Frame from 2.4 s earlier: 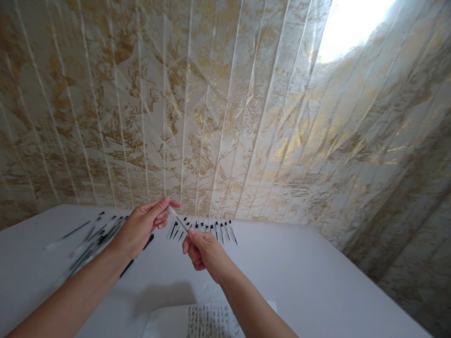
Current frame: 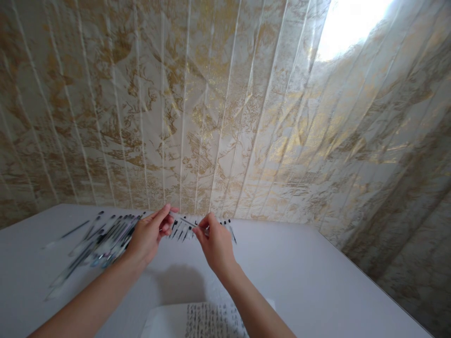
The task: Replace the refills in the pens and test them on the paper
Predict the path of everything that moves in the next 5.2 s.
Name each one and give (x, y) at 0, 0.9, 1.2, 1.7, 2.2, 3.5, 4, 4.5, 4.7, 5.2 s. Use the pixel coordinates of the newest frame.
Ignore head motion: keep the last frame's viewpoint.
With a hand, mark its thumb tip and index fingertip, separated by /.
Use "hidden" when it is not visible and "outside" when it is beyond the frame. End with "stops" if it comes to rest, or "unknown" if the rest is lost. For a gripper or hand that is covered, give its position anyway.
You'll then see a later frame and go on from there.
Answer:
clear pen barrel: (187, 222) (189, 226) (189, 227) (193, 226) (195, 226) (183, 215) (237, 229) stops
thin black pen refill: hidden hidden hidden hidden hidden (180, 245) (190, 258) (193, 262) (201, 246) (243, 229)
left hand: (173, 206)/(176, 211) (177, 212)/(179, 217) (176, 212)/(180, 212) (167, 217)/(169, 218) (177, 220)/(187, 222) (187, 213)/(185, 224) (200, 227)/(195, 242) (201, 230)/(199, 246) (205, 222)/(205, 232) (212, 256)/(219, 246)
right hand: (197, 229)/(199, 232) (195, 231)/(197, 232) (198, 225)/(195, 247) (198, 231)/(199, 232) (208, 227)/(205, 228) (191, 232)/(193, 239) (237, 228)/(238, 234) (238, 223)/(237, 231) (222, 228)/(223, 235) (243, 226)/(242, 228)

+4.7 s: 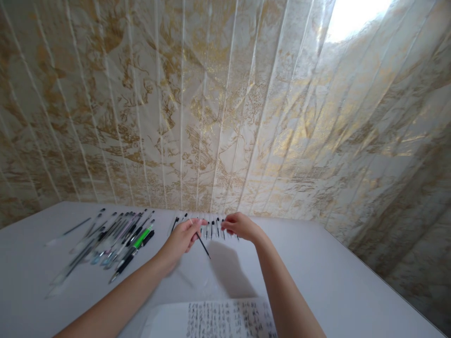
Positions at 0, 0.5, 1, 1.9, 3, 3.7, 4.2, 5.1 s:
thin black pen refill: (202, 244) (246, 226) (240, 229) stops
small black pen end cap: hidden hidden (214, 257) (207, 243) (239, 217) (238, 221) (238, 223) (240, 224)
left hand: (206, 219)/(206, 230) (214, 255)/(221, 243) (214, 258)/(221, 253) (208, 246)/(210, 243) (214, 250)/(214, 250) stops
right hand: (224, 225)/(225, 233) (245, 223)/(245, 225) (245, 222)/(243, 226) (206, 252)/(203, 249) (248, 225)/(240, 214) (246, 226)/(237, 217) (242, 225)/(234, 220) (247, 225)/(240, 224)

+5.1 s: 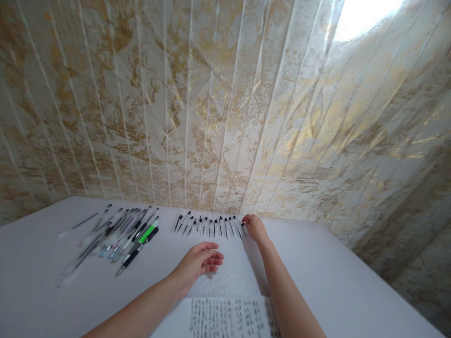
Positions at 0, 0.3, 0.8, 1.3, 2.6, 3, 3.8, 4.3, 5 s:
clear gel pen with black end: (80, 224) (80, 224) (80, 224) (80, 224) hidden (103, 192) (219, 222) (200, 242) (190, 228)
right hand: (249, 224)/(243, 223) (246, 224)/(241, 223) (247, 224)/(243, 222) (247, 224)/(242, 222) (253, 214)/(246, 211) (233, 208)/(227, 208) (214, 201)/(210, 215) (193, 220)/(185, 237) (196, 217)/(194, 231)

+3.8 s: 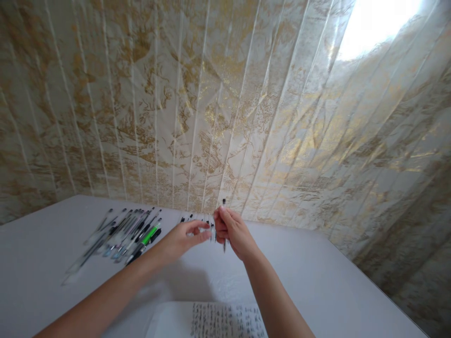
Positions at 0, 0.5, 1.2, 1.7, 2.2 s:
clear gel pen with black end: (225, 225) (206, 244) (198, 231) (198, 226) (197, 221)
left hand: (212, 230)/(213, 229) (197, 210)/(204, 216) (187, 201)/(190, 205) (186, 201)/(188, 203) (184, 199)/(186, 201)
right hand: (220, 205)/(215, 219) (200, 223)/(191, 239) (202, 220)/(200, 234) (202, 218)/(193, 239) (202, 220)/(203, 233)

